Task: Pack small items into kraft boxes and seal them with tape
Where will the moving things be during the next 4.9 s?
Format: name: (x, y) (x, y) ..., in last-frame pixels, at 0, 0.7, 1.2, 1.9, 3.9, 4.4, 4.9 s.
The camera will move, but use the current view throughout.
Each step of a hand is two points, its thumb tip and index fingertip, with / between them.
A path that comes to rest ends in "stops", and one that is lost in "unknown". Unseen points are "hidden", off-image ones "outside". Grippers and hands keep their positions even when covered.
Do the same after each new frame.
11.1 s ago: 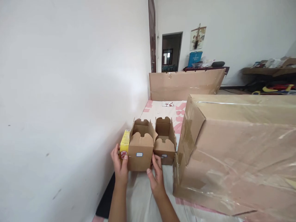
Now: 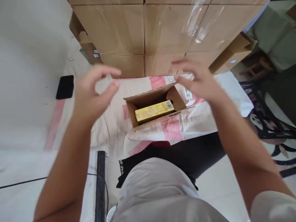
small kraft cardboard box: (155, 109) (158, 113) (177, 124) (176, 134) (165, 140) (154, 134) (151, 127)
yellow snack box: (154, 111) (161, 108) (184, 115) (192, 127) (186, 123) (175, 124) (194, 120)
left hand: (120, 89)/(116, 79) (137, 109)/(136, 110) (159, 118)/(166, 106) (163, 127)/(168, 116) (164, 136)/(162, 119) (168, 129)/(170, 121) (170, 124)/(185, 112)
right hand: (169, 83)/(167, 77) (178, 96)/(174, 93) (202, 105)/(199, 112) (211, 118)/(208, 126) (215, 111)/(203, 120) unknown

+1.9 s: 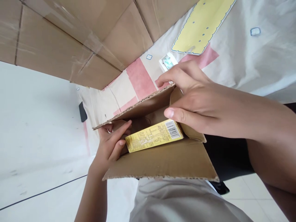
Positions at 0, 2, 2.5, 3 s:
small kraft cardboard box: (155, 139) (158, 141) (154, 132) (142, 127)
yellow snack box: (154, 136) (145, 129) (149, 127) (155, 122)
left hand: (123, 140)/(130, 122) (127, 150)/(122, 129) (127, 142)/(130, 130) (137, 131)/(145, 112)
right hand: (164, 120)/(188, 126) (162, 106)/(164, 122) unknown

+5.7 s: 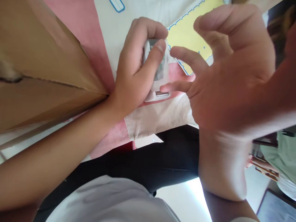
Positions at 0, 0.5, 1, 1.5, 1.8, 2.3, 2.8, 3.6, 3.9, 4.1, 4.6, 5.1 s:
white tape dispenser: (157, 69) (157, 75) (157, 73) (156, 74) (155, 74) (156, 76) (159, 77) (156, 76) (158, 77) (158, 79) (167, 74) (163, 74)
left hand: (167, 43)/(173, 44) (168, 43)/(171, 41) (165, 44)/(168, 41) (164, 45)/(169, 44) (167, 50)/(170, 46) (169, 57)/(173, 48) (175, 44)/(168, 49) (164, 47)/(159, 49) (172, 40)/(164, 52) (173, 39)/(163, 53) (190, 107)/(190, 36) (178, 103)/(178, 51)

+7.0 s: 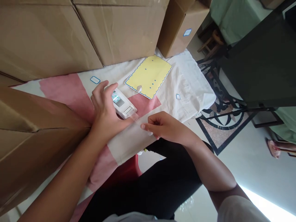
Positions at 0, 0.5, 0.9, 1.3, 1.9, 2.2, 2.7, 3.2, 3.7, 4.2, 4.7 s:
white tape dispenser: (122, 104) (122, 103) (124, 106) (124, 106) (125, 106) (124, 105) (100, 95) (121, 103) stops
strip of clear tape: (141, 123) (139, 123) (138, 121) (141, 119) (145, 121) (143, 119) (126, 96) (139, 95) (145, 98) (148, 106) (147, 117)
right hand: (138, 129)/(159, 131) (141, 126)/(158, 130) (143, 124)/(156, 125) (143, 126)/(153, 129) (146, 128)/(154, 126) (148, 126)/(157, 125) (135, 83)/(160, 98) (155, 85)/(170, 100) (154, 91)/(172, 104) (155, 105)/(176, 114) (152, 125)/(168, 131)

